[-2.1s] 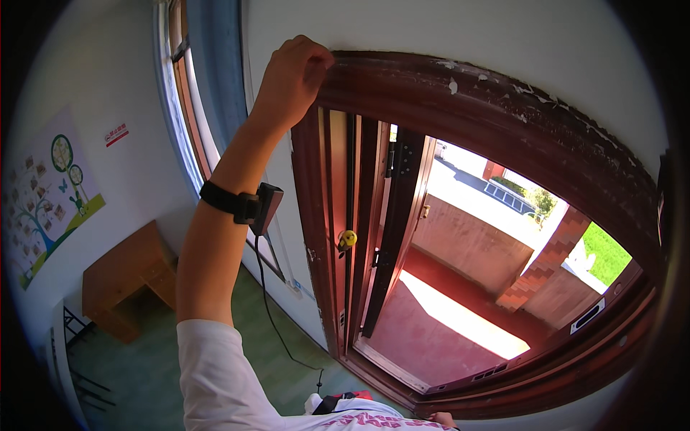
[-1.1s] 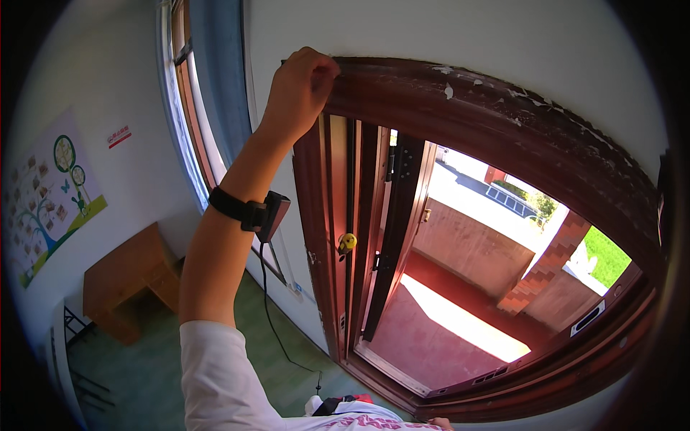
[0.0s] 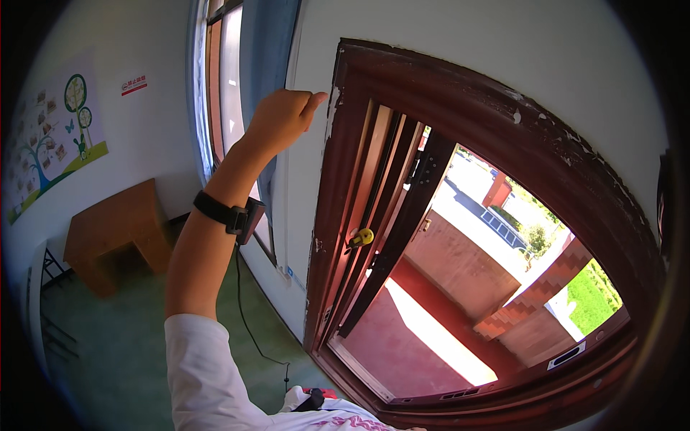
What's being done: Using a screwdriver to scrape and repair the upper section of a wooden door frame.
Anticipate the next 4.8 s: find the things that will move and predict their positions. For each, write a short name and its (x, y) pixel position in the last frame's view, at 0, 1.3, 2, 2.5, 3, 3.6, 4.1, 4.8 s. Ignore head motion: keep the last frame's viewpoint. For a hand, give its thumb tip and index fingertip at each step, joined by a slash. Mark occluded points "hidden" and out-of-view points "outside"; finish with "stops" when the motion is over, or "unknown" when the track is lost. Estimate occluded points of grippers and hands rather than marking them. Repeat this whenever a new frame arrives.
left hand: (317, 108)/(304, 112) (413, 88)/(381, 30) (410, 59)/(369, 18) (422, 70)/(381, 25) (408, 73)/(365, 22) (448, 109)/(464, 81) (417, 137)/(426, 100) (366, 148)/(331, 109)
right hand: (402, 411)/(400, 412) (422, 390)/(417, 390) (416, 370)/(411, 369) (459, 327)/(454, 324) (453, 333)/(448, 327) (515, 332)/(515, 329) (602, 223)/(614, 205) (573, 157)/(588, 164)

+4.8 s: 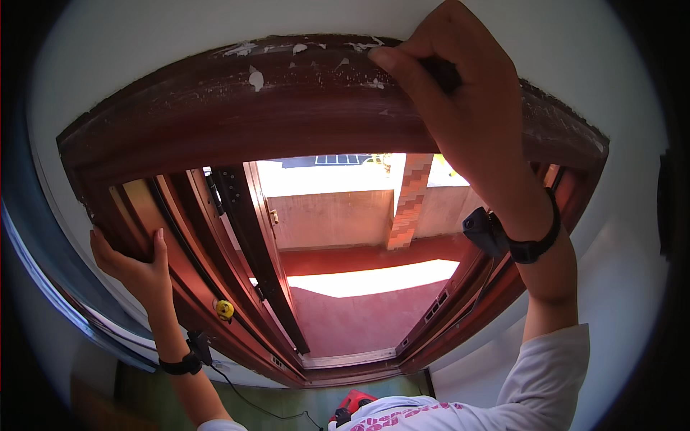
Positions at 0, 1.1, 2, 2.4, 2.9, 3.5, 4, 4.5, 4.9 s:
left hand: (155, 228)/(96, 224) (158, 234)/(105, 237) (157, 236)/(104, 241) (159, 235)/(106, 238) (158, 234)/(106, 239) (156, 233)/(104, 238) (156, 238)/(105, 243) (158, 236)/(107, 241) (158, 234)/(110, 238)
right hand: (383, 72)/(413, 67) (386, 89)/(411, 65) (407, 102)/(407, 54) (402, 125)/(401, 60) (396, 113)/(398, 56) (400, 93)/(392, 59) (409, 99)/(397, 63) (391, 272)/(446, 241) (417, 125)/(414, 52)

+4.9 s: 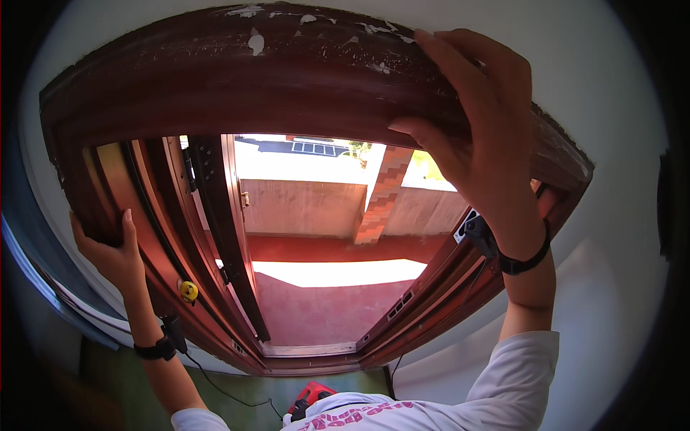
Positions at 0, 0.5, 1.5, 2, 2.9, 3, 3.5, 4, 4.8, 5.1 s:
right hand: (410, 120)/(423, 45) (405, 99)/(416, 51) (326, 291)/(352, 276) (276, 137)/(261, 93) (239, 65)/(226, 31) (246, 71)/(229, 34) (247, 66)/(230, 21) (262, 63)/(237, 22) (262, 67)/(228, 26) (268, 87)/(225, 32)

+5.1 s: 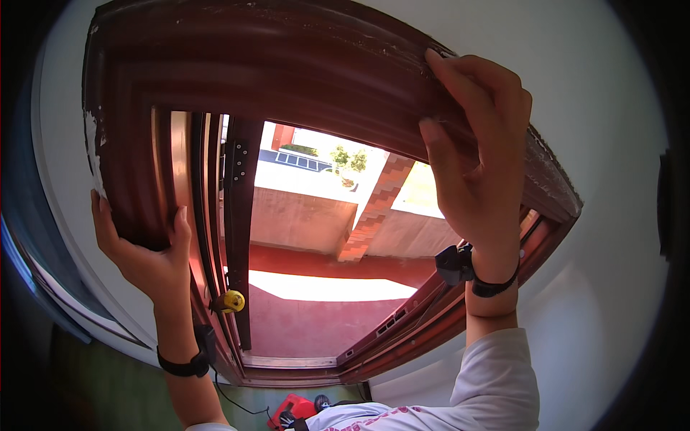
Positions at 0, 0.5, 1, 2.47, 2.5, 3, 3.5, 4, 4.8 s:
strip of clear tape: hidden hidden hidden (487, 150) (487, 150) (490, 151) (513, 170) (533, 189) (481, 298)
left hand: (174, 203)/(104, 193) (173, 203)/(103, 192) (175, 203)/(106, 193) (156, 203)/(93, 194) (159, 203)/(95, 194) (159, 203)/(95, 195) (159, 202)/(95, 191) (147, 202)/(91, 192) (138, 190)/(94, 189)
right hand: (433, 121)/(432, 64) (442, 116)/(437, 67) (436, 124)/(449, 118) (514, 198)/(531, 185) (508, 191)/(526, 176) (497, 158)/(510, 157) (534, 193)/(542, 194) (560, 216)/(561, 216) (507, 291)/(498, 302)

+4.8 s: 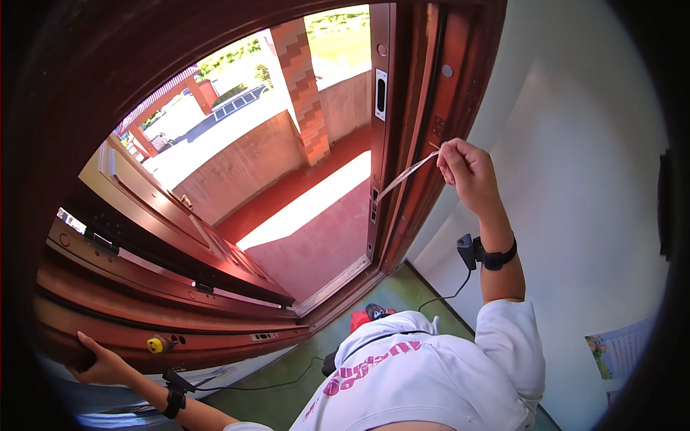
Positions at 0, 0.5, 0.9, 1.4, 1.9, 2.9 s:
strip of clear tape: (408, 172) (462, 217) hidden hidden hidden hidden
left hand: (76, 327)/(70, 349) (72, 324)/(60, 363) (67, 328)/(56, 363) (70, 323)/(57, 358) (82, 327)/(67, 355) (79, 338)/(66, 368)
right hand: (444, 144)/(441, 164) (463, 230)/(466, 234) (476, 297)/(474, 306) (472, 234)/(471, 238) (418, 132)/(432, 123) (144, 34)/outside

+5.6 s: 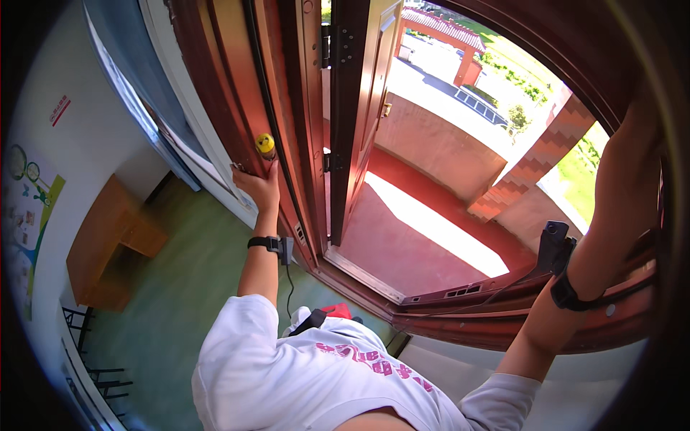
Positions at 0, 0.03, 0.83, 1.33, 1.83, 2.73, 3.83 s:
left hand: (278, 159)/(230, 162) (273, 161)/(226, 163) (264, 164)/(226, 165) stops

